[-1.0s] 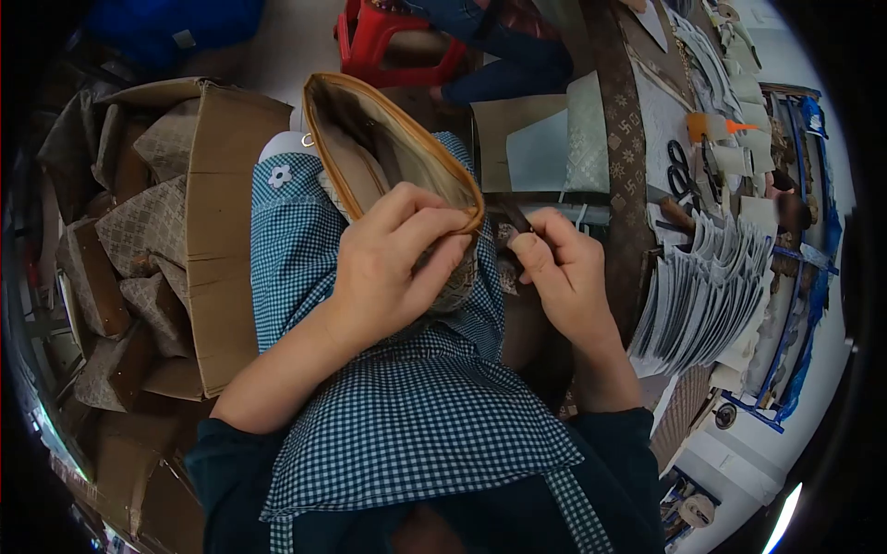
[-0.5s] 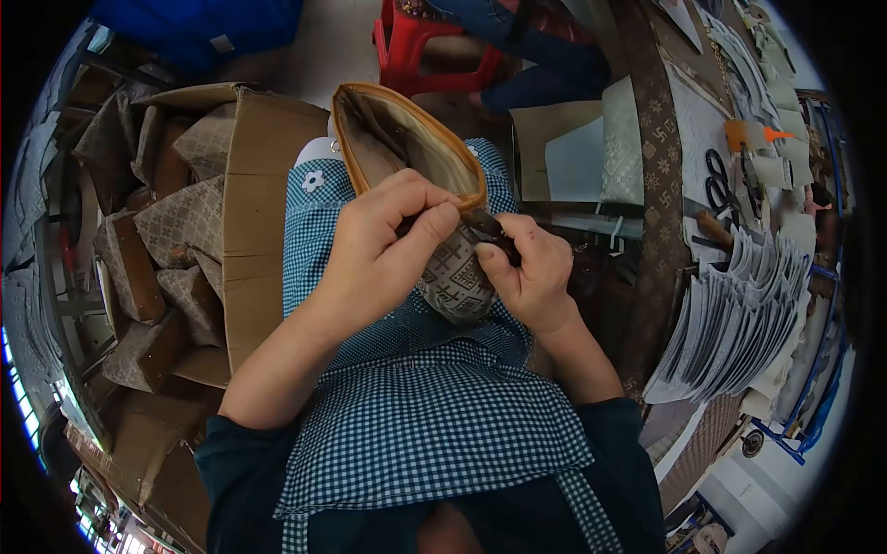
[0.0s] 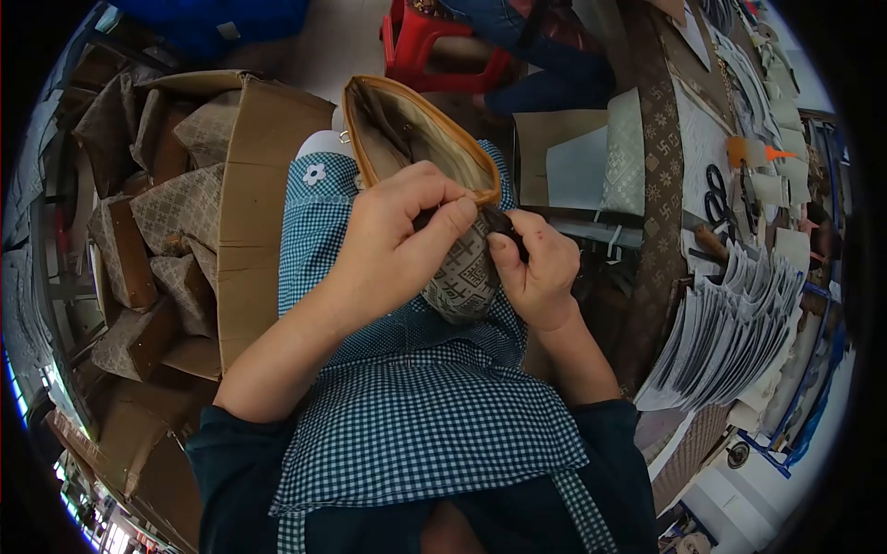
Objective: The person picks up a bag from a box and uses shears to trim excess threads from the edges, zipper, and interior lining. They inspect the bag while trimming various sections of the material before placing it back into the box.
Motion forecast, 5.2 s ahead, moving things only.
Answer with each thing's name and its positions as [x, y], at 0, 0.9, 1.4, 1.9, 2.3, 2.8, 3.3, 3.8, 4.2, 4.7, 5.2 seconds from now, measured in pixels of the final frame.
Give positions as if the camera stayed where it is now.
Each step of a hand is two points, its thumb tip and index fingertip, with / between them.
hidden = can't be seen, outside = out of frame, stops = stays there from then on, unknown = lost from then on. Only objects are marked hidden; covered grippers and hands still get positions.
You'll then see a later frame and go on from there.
patterned beige handbag with tan trim: [432, 183] [438, 207] [422, 219] [436, 216] [399, 204] [379, 204] [371, 207] [378, 192] [405, 193] [407, 218] [406, 219]
small black thread shears: [504, 226] [517, 212] [483, 225] [519, 191] [457, 202] [410, 202] [393, 195] [454, 209] [502, 221] [546, 264] [547, 279]
left hand: [469, 208]/[468, 205] [436, 150]/[442, 172] [419, 148]/[434, 177] [434, 207]/[445, 185] [353, 181]/[348, 180] [329, 165]/[338, 166] [334, 167]/[346, 164] [400, 246]/[409, 242] [424, 270]/[422, 245] [484, 349]/[473, 335] [478, 345]/[485, 330]
right hand: [488, 235]/[503, 218] [497, 227]/[496, 214] [452, 218]/[463, 206] [491, 205]/[480, 206] [437, 210]/[426, 215] [404, 221]/[415, 191] [392, 208]/[400, 187] [448, 182]/[434, 170] [502, 236]/[486, 230] [522, 275]/[528, 264] [513, 283]/[515, 273]

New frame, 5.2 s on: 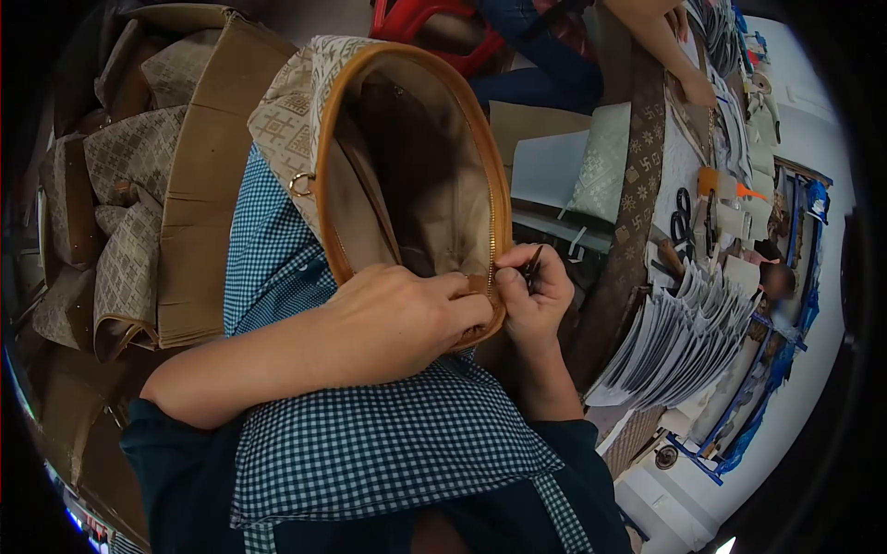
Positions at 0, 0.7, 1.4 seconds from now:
patterned beige handbag with tan trim: [395, 187] [357, 188] [346, 175]
small black thread shears: [532, 270] [507, 269] [493, 229]
left hand: [462, 331]/[469, 316] [469, 315]/[447, 307] [440, 251]/[435, 250]
right hand: [497, 270]/[501, 260] [471, 260]/[479, 252] [460, 224]/[466, 212]

